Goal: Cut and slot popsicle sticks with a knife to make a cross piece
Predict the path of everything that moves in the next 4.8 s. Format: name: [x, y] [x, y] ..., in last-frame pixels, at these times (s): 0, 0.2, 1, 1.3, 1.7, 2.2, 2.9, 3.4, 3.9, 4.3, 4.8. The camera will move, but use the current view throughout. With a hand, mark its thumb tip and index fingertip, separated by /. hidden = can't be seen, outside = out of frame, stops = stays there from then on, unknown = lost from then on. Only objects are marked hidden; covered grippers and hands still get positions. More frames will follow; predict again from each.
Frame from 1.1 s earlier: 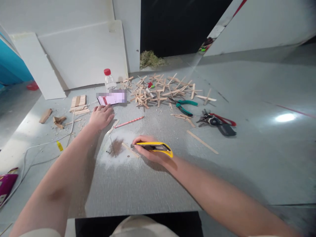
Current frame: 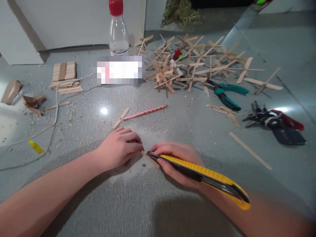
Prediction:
yellow utility knife: [197, 173] [194, 180] [188, 192] [189, 192] [190, 191] [193, 186] [186, 192] [184, 197] [190, 190] [189, 191] [184, 196]
left hand: [140, 148]/[142, 150] [139, 148]/[143, 151] [140, 162]/[136, 165] [140, 161]/[137, 163] [139, 161]/[137, 162] [149, 178]/[144, 157] [152, 180]/[144, 155] [150, 177]/[142, 155] [152, 180]/[142, 157] stops
right hand: [159, 158]/[155, 159] [158, 160]/[153, 160] [155, 165]/[149, 165] [156, 168]/[150, 167] [159, 167]/[152, 166] [158, 163]/[149, 161] [154, 164]/[146, 163] [155, 171]/[151, 173] [158, 166]/[150, 164] [154, 164]/[148, 165] [153, 167]/[145, 167]

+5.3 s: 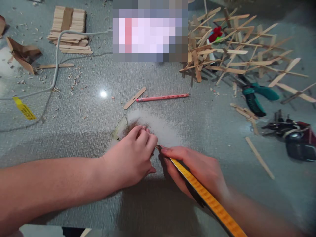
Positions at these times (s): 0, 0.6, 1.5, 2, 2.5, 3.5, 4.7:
yellow utility knife: [202, 193] [211, 187] [213, 187] [205, 196] [203, 195] [214, 188] [212, 190]
right hand: [167, 161]/[160, 160] [167, 154]/[162, 152] [168, 154]/[162, 152] [165, 157]/[159, 155] [167, 160]/[160, 158] [170, 155]/[162, 153] [167, 153]/[160, 151]

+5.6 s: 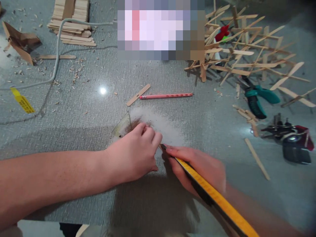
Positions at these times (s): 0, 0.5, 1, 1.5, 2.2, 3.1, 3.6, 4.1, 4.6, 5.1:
yellow utility knife: [210, 192] [214, 186] [210, 193] [214, 190] [206, 192] [221, 183] [215, 184] [214, 184] [210, 184] [210, 189]
left hand: [157, 167]/[147, 146] [157, 168]/[148, 145] [157, 166]/[146, 145] [157, 168]/[146, 147] [157, 164]/[146, 146] [154, 138]/[144, 140] [155, 139]/[152, 143] [153, 138]/[152, 144] [155, 139]/[153, 144] [153, 148]/[142, 150]
right hand: [173, 159]/[166, 154] [171, 153]/[164, 150] [170, 156]/[163, 154] [172, 155]/[164, 152] [168, 160]/[162, 157] [175, 154]/[171, 149] [170, 155]/[166, 152] [170, 156]/[165, 154] [169, 157]/[162, 155] [165, 160]/[160, 156]

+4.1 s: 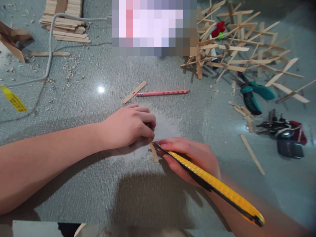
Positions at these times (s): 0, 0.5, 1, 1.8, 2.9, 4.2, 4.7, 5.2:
yellow utility knife: [208, 180] [204, 180] [204, 185] [206, 184] [212, 182] [211, 183] [213, 176] [211, 175]
left hand: [149, 136]/[148, 142] [151, 137]/[149, 141] [149, 145]/[139, 148] [147, 150]/[138, 151] [146, 148]/[137, 151] [146, 148]/[137, 150] [146, 148]/[138, 149] [149, 145]/[139, 148]
right hand: [166, 153]/[160, 151] [164, 154]/[157, 152] [161, 157]/[155, 153] [162, 155]/[150, 153] [167, 157]/[155, 151] [167, 155]/[156, 151] [168, 152]/[158, 150] [166, 153]/[155, 149]

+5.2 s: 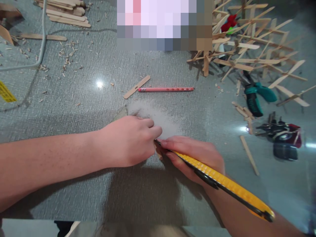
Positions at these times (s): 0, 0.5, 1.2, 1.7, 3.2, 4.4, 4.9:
yellow utility knife: [215, 177] [217, 180] [219, 176] [230, 164] [225, 182] [222, 179] [219, 180]
wooden popsicle stick: [157, 147] [157, 149] [159, 149] [158, 143] [157, 148] [161, 139] [159, 139]
left hand: [149, 143]/[139, 146] [147, 150]/[140, 150] [146, 149]/[138, 151] [155, 137]/[144, 139] [156, 140]/[147, 143] [155, 143]/[144, 143] [152, 146]/[143, 145]
right hand: [167, 151]/[157, 147] [167, 153]/[157, 150] [168, 153]/[158, 148] [178, 143]/[171, 141] [171, 150]/[162, 149] [172, 147]/[163, 143] [172, 150]/[162, 145]

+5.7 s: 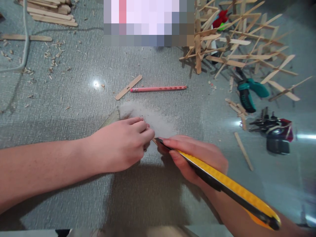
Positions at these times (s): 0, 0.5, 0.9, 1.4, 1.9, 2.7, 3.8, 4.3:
yellow utility knife: [217, 178] [215, 177] [213, 180] [210, 183] [208, 183] [219, 179] [209, 184] [216, 179]
left hand: [145, 147]/[137, 148] [146, 146]/[139, 146] [147, 145]/[143, 144] [146, 145]/[142, 144] [147, 145]/[142, 144] [146, 146]/[141, 145] [146, 145]/[143, 145] [147, 145]/[144, 145]

